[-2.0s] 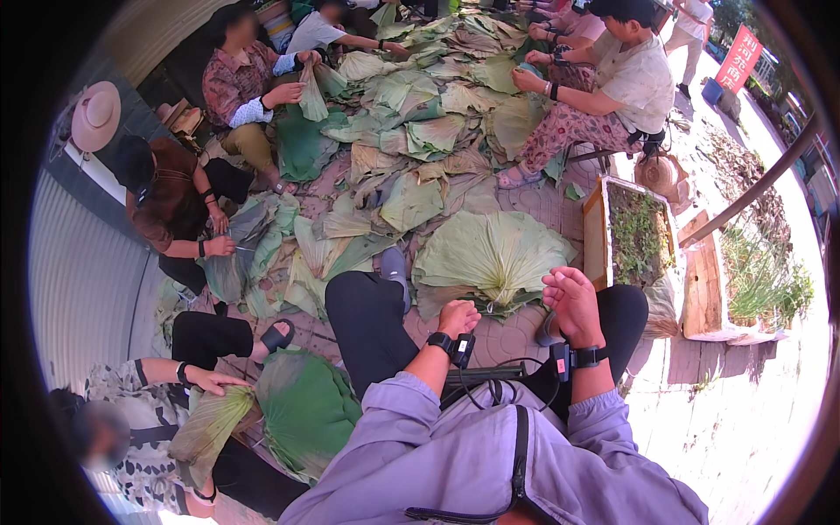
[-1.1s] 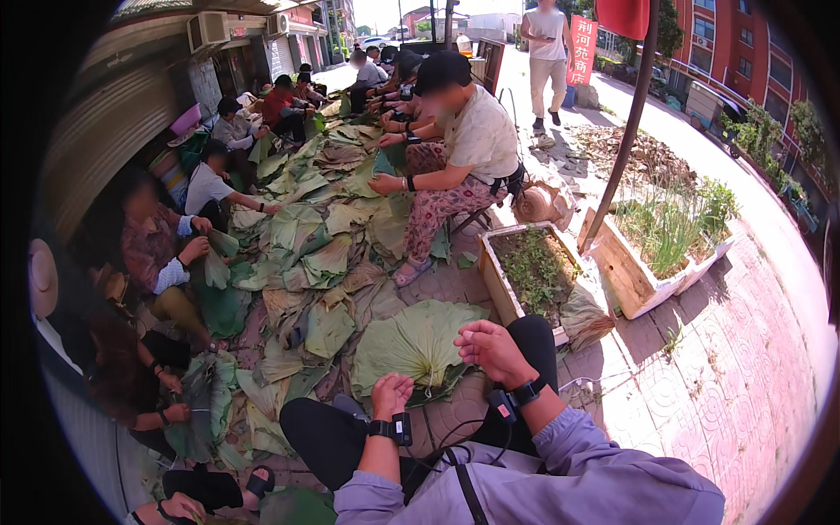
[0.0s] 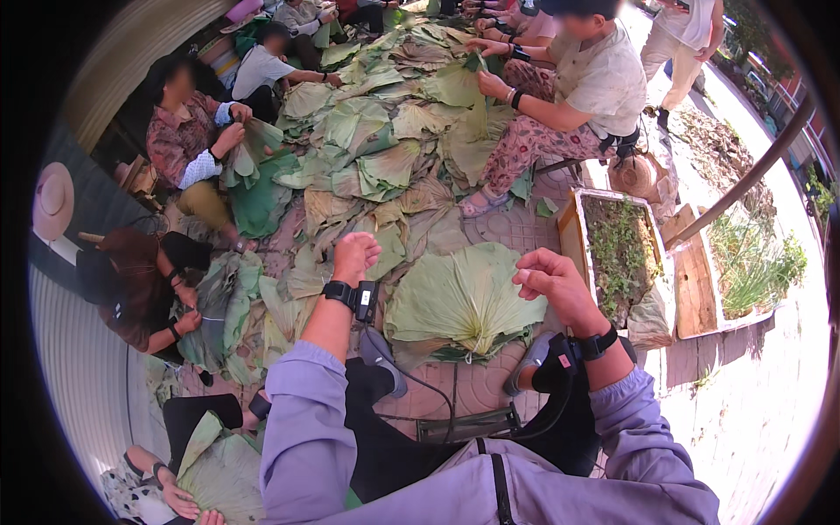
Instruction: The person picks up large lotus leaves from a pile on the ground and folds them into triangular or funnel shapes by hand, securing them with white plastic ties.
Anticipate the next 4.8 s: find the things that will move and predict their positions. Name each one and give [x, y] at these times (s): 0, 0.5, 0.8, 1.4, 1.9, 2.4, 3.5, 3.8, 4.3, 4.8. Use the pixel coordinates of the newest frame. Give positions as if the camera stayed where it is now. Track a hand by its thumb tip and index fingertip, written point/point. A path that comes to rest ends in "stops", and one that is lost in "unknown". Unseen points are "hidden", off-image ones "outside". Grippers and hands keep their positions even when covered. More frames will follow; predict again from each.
pale green lotus leaf: [385, 249] [385, 249] [374, 244] [369, 236] [422, 234] [483, 240] [427, 247] [440, 233] [484, 259] [490, 258]
left hand: [369, 235]/[369, 234] [411, 271]/[397, 257] [404, 278]/[395, 260] [355, 239]/[352, 235] [397, 214]/[401, 210] [453, 258]/[447, 250] [414, 263]/[413, 232] [422, 269]/[424, 241] [441, 297]/[447, 271] [470, 302]/[470, 292]
right hand: [526, 276]/[520, 270] [525, 306]/[526, 296] [518, 312]/[521, 301] [506, 309]/[510, 298] [480, 295]/[486, 252] [502, 260]/[493, 255] [483, 271]/[478, 269] [493, 253]/[488, 255] [522, 227]/[508, 225] [544, 219]/[532, 213]

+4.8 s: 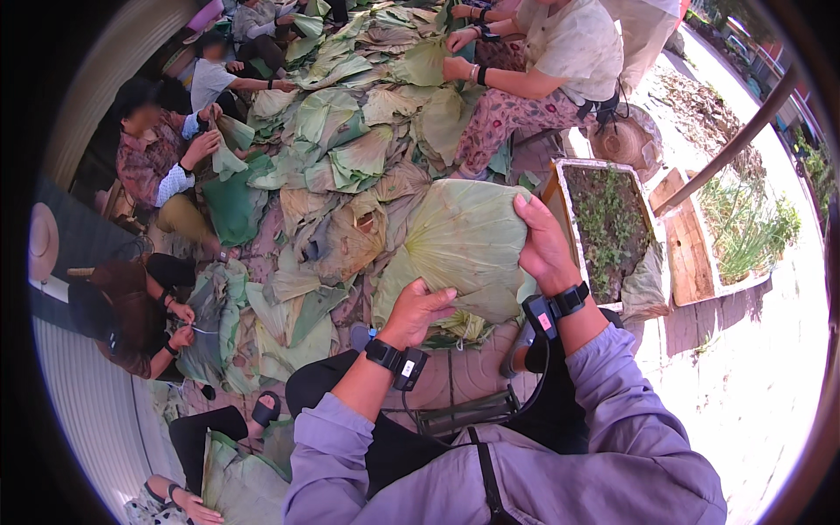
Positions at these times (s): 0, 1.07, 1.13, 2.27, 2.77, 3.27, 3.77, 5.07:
pale green lotus leaf: [459, 247] [445, 264] [446, 266] [455, 284] [463, 300] [473, 294] [467, 298] [466, 331]
left hand: [450, 290]/[450, 279] [435, 282]/[428, 276] [435, 283]/[426, 280] [456, 298]/[447, 260] [455, 303]/[455, 285] [452, 314]/[448, 302] [453, 332]/[455, 319] [447, 349]/[445, 339]
right hand: [518, 197]/[505, 191] [483, 254]/[474, 235] [483, 252]/[476, 233] [470, 286]/[470, 279] [476, 302]/[461, 292] [483, 300]/[469, 290] [486, 306]/[469, 302] [488, 332]/[478, 325]

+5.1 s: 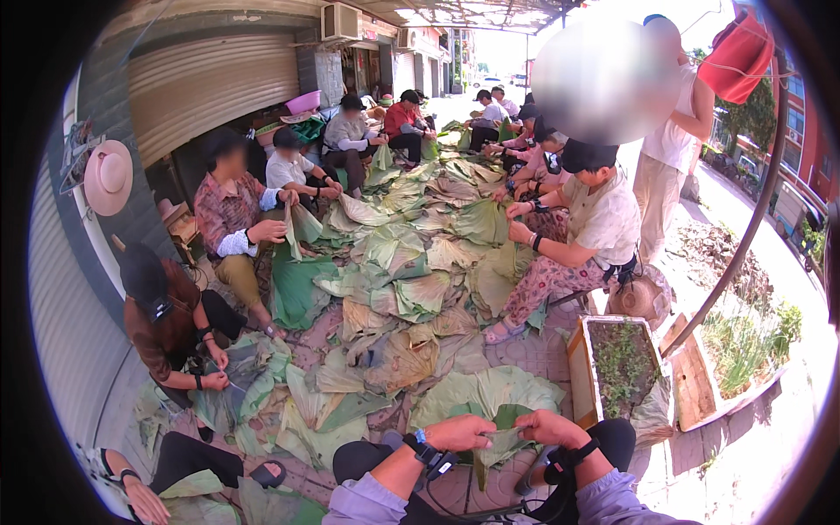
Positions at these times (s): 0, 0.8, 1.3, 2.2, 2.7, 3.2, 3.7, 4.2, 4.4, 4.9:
pale green lotus leaf: [505, 436] [491, 459] [488, 456] [491, 453] [495, 445] [494, 445] [484, 439] [486, 446] [493, 441] [496, 441]
left hand: [489, 446]/[487, 440] [489, 457]/[486, 449] [493, 453]/[488, 451] [500, 446]/[492, 449] [499, 440]/[494, 442] [497, 438]/[494, 443] [491, 423]/[494, 430] [495, 428]/[492, 432] [492, 428]/[492, 428] [487, 450]/[490, 439]
right hand: [522, 438]/[514, 433] [501, 459]/[513, 458] [502, 457]/[514, 456] [502, 451]/[510, 451] [503, 445]/[505, 443] [502, 443]/[503, 439] [498, 429]/[503, 427] [502, 442]/[505, 433] stops

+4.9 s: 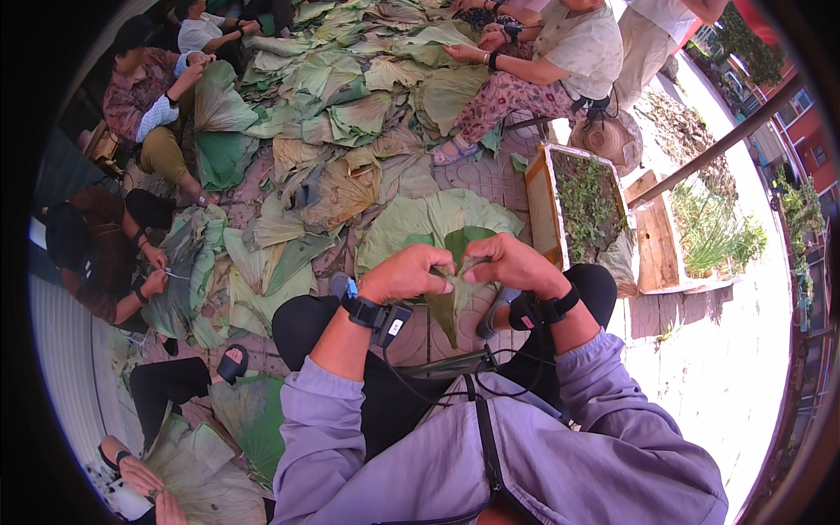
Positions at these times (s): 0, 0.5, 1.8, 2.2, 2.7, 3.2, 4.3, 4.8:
pale green lotus leaf: [455, 280] [452, 290] [466, 287] [450, 288] [472, 268] [459, 250] stops
left hand: [446, 291]/[449, 277] [451, 281]/[452, 269] [451, 286]/[451, 278] [450, 296]/[453, 282] [452, 300]/[452, 287] [462, 286]/[457, 282] [444, 255]/[445, 252] [448, 257]/[446, 258]
right hand: [470, 280]/[472, 268] [469, 290]/[465, 273] [478, 293]/[468, 274] [479, 283]/[463, 273] [481, 266]/[466, 255] [476, 240]/[464, 221] [489, 279]/[499, 270] [489, 278]/[499, 272]

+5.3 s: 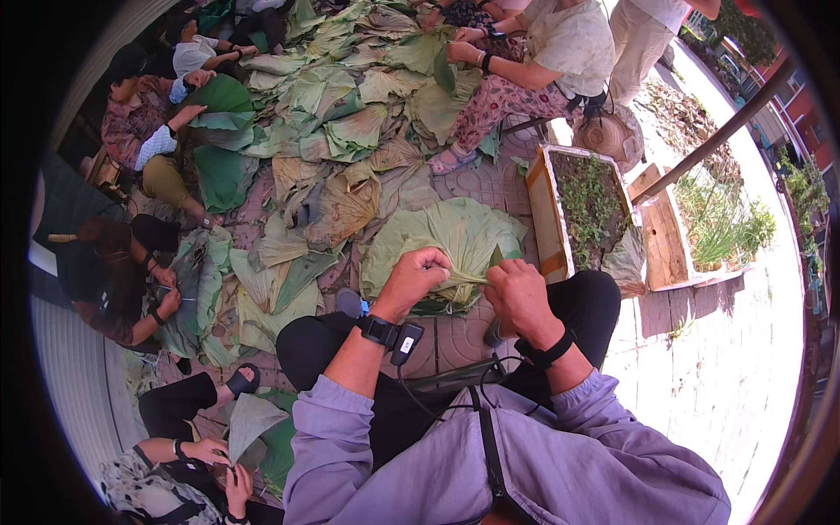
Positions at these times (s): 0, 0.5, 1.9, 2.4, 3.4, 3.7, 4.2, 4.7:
pale green lotus leaf: [459, 265] [464, 274] [466, 276] [462, 274] [435, 275] [451, 294] [449, 286] [445, 284]
left hand: [445, 275]/[446, 272] [451, 281]/[447, 276] [461, 303]/[459, 293] [475, 308]/[466, 294] [454, 308]/[455, 300] [454, 300]/[453, 294] [445, 292]/[445, 292] [436, 287]/[436, 283]
right hand: [485, 291]/[496, 286] [478, 299]/[478, 291] [467, 270]/[473, 263] [473, 260]/[480, 255] [465, 286]/[439, 260] [475, 299]/[453, 283] [470, 307]/[454, 297] [453, 299]/[444, 295]

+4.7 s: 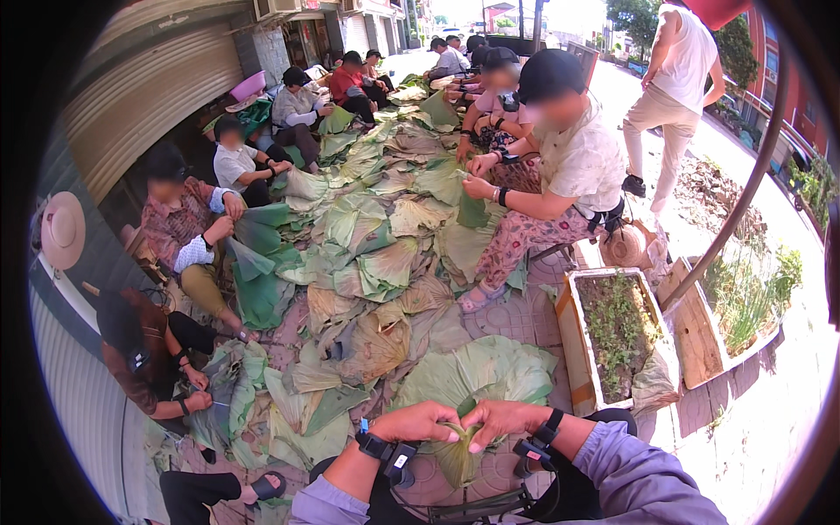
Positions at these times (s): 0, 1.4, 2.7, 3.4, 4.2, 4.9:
pale green lotus leaf: [465, 437] [485, 414] [481, 402] [482, 406] [478, 413] [472, 415]
left hand: [455, 441]/[457, 435] [470, 424]/[467, 413] [469, 400]/[462, 392] [465, 401]/[464, 390] [469, 409]/[471, 399] [470, 415]/[471, 405]
right hand: [471, 452]/[464, 447] [482, 432]/[475, 428] [482, 405]/[483, 402] [484, 401]/[484, 395] [484, 416]/[479, 410] [480, 422]/[475, 420]

